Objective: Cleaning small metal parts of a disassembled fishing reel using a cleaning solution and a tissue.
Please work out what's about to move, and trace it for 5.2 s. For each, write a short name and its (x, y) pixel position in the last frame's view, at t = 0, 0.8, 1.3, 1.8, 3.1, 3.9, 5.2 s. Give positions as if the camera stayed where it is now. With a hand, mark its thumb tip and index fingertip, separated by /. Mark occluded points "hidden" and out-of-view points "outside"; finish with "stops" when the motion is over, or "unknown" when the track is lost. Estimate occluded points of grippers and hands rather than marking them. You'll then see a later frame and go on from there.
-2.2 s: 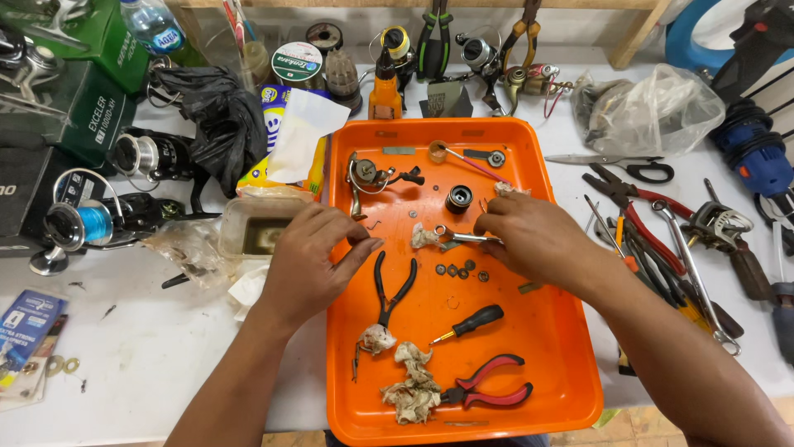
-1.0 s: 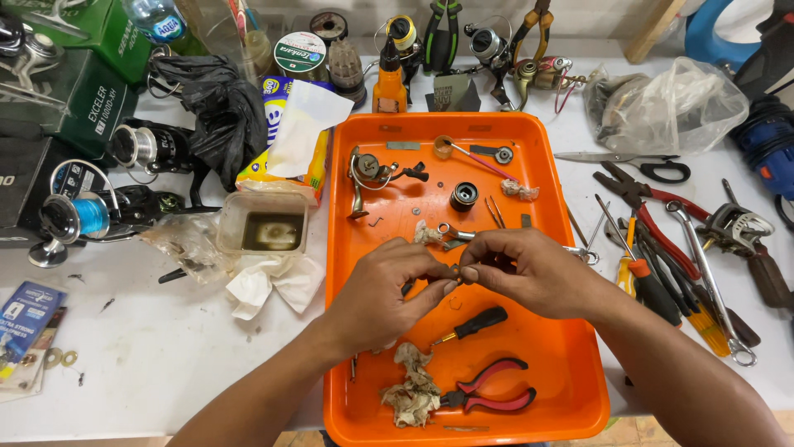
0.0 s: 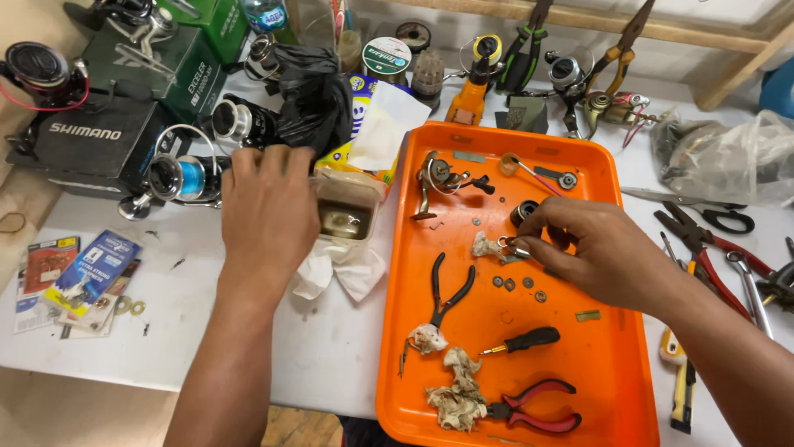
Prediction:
small clear plastic tub: (342, 207) (358, 210) (361, 202) (367, 202) (512, 284) (501, 295) (496, 300)
left hand: (309, 181)/(307, 161) (319, 196)/(333, 169) (324, 184)/(337, 154) (330, 180)/(345, 151) (493, 256)/(509, 231) (483, 272)/(487, 254) (502, 292)/(507, 280)
right hand: (523, 244)/(518, 239) (523, 261)/(526, 255) (533, 266)/(534, 261) (541, 267)/(543, 265) (520, 289)/(523, 299) (513, 304)/(509, 301) (503, 307)/(497, 278)

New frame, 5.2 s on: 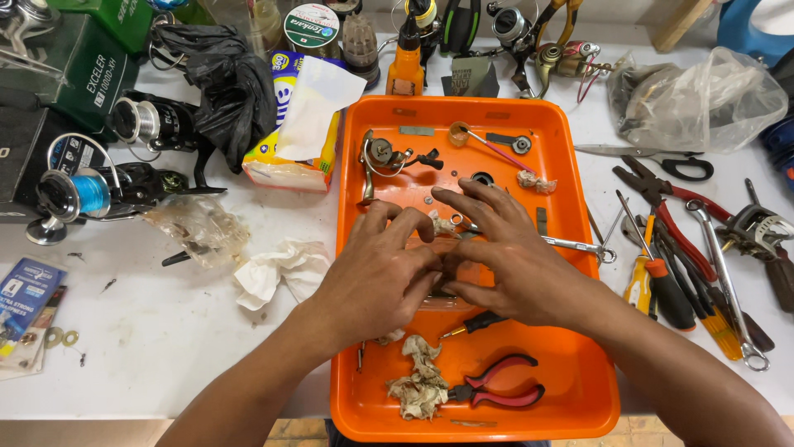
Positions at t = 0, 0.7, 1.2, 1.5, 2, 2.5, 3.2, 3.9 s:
left hand: (440, 275)/(445, 261) (435, 278)/(431, 277) (437, 276)/(443, 262) (434, 271)/(449, 252) (432, 270)/(447, 252) (432, 270)/(448, 252) (433, 266)/(434, 256) (427, 261)/(413, 244)
right hand: (446, 290)/(436, 260) (440, 287)/(440, 267) (452, 277)/(438, 263) (452, 273)/(439, 270) (440, 280)/(434, 255) (457, 275)/(440, 260) (451, 260)/(444, 259) (446, 270)/(426, 254)

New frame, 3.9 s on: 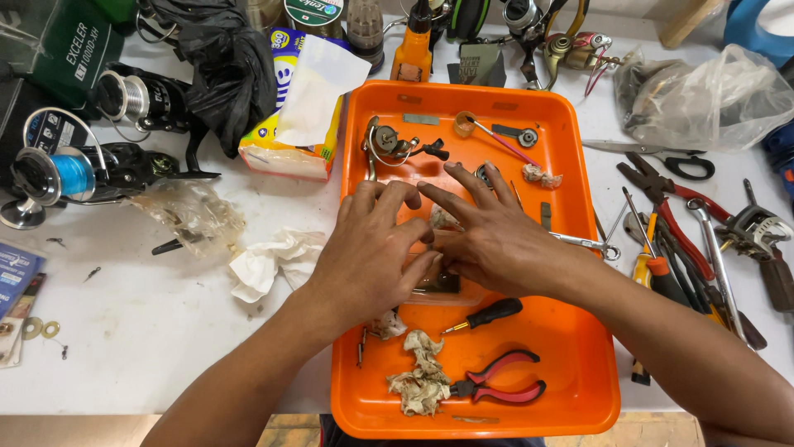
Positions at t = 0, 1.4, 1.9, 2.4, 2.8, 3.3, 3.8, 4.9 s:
left hand: (435, 255)/(421, 237) (446, 266)/(447, 249) (447, 262)/(435, 247) (447, 280)/(442, 247) (444, 271)/(433, 266) (441, 263)/(444, 246) (437, 252)/(430, 243) (454, 258)/(456, 247)
right hand: (452, 264)/(431, 247) (452, 270)/(446, 265) (447, 261)/(428, 245) (459, 262)/(453, 256) (447, 269)/(437, 247) (444, 269)/(442, 254) (464, 259)/(436, 249) (465, 261)/(465, 263)

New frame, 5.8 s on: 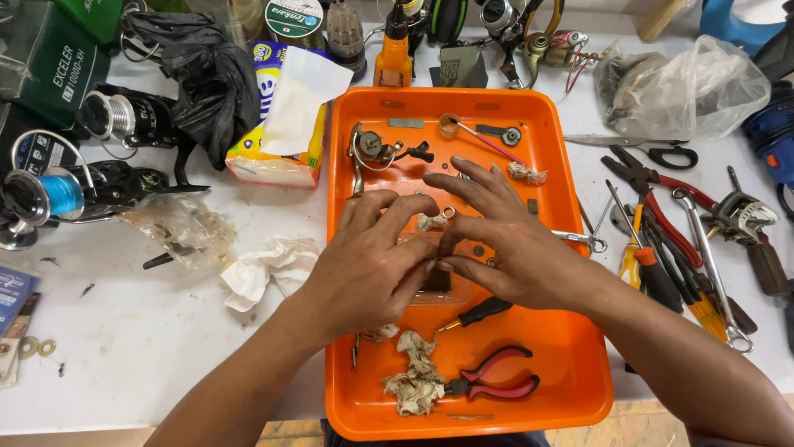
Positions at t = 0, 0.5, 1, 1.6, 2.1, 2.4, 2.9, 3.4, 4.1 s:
crumpled white tissue: (269, 271) (269, 271) (269, 271) (269, 271) (269, 271) (269, 271) (269, 271) (269, 271) (297, 275)
left hand: (433, 256)/(433, 249) (419, 251)/(405, 239) (428, 265)/(435, 247) (430, 268)/(434, 257) (429, 266)/(429, 254) (427, 267)/(438, 252) (428, 263)/(442, 249) (430, 263)/(446, 248) (293, 276)/(284, 234)
right hand: (444, 261)/(446, 257) (443, 263)/(421, 270) (439, 272)/(438, 260) (442, 271)/(434, 260) (446, 265)/(435, 259) (443, 268)/(437, 260) (439, 274)/(446, 267) (446, 260)/(447, 259) (450, 261)/(447, 259)

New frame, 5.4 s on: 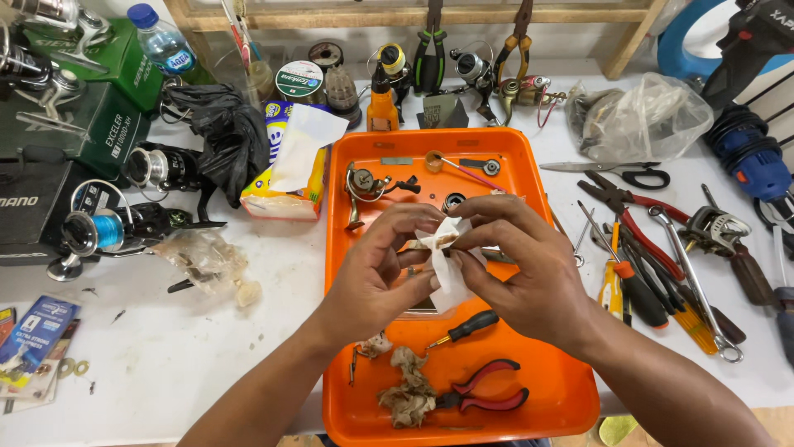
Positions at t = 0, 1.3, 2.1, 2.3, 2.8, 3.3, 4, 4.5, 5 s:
crumpled white tissue: (445, 258) (428, 272) (441, 268) (443, 258) (448, 245) (438, 236) (426, 230) (361, 189) (364, 187)
left hand: (439, 276)/(434, 232) (428, 260)/(427, 259) (438, 274)/(436, 264) (436, 266)/(437, 256) (419, 253)/(430, 243) (423, 252)/(424, 242) (404, 240)/(410, 202) (340, 208)/(339, 170) (343, 208)/(340, 168)
right hand: (458, 251)/(456, 246) (445, 279)/(436, 249) (454, 263)/(447, 255) (453, 264)/(444, 231) (446, 257)/(436, 265) (429, 257)/(434, 248) (443, 259)/(446, 256) (429, 286)/(423, 278) (427, 286)/(432, 291)

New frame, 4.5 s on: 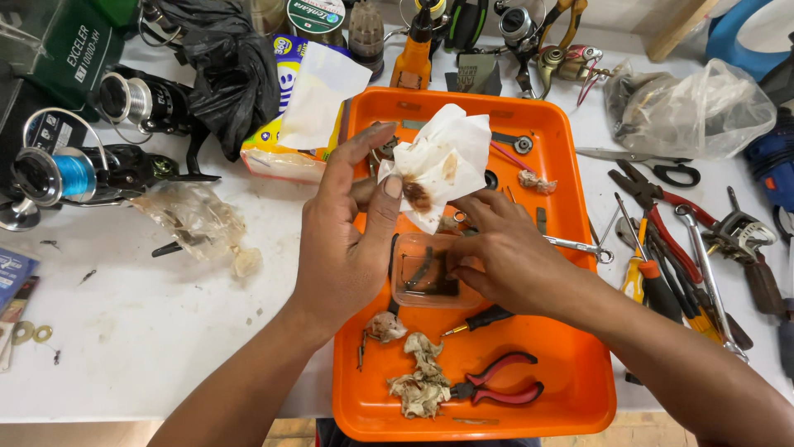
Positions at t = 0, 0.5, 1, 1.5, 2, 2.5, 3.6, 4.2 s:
crumpled white tissue: (435, 164) (436, 162) (432, 157) (445, 165) (427, 232) (437, 255) (442, 269) (442, 268)
small round metal reel part: hidden hidden hidden hidden (487, 242) (476, 242) (480, 252) (479, 260)
left hand: (394, 182)/(392, 133) (396, 182)/(392, 130) (391, 175)/(386, 127) (405, 182)/(400, 120) (470, 243)/(445, 218) (465, 254)/(471, 240) (475, 264)/(474, 251) (472, 272)/(470, 256)
right hand: (455, 272)/(448, 262) (451, 271)/(456, 276) (459, 266)/(462, 266) (467, 270)/(470, 263) (497, 238)/(500, 240) (484, 246)/(482, 235) (492, 251)/(493, 250) (493, 258)/(485, 257)

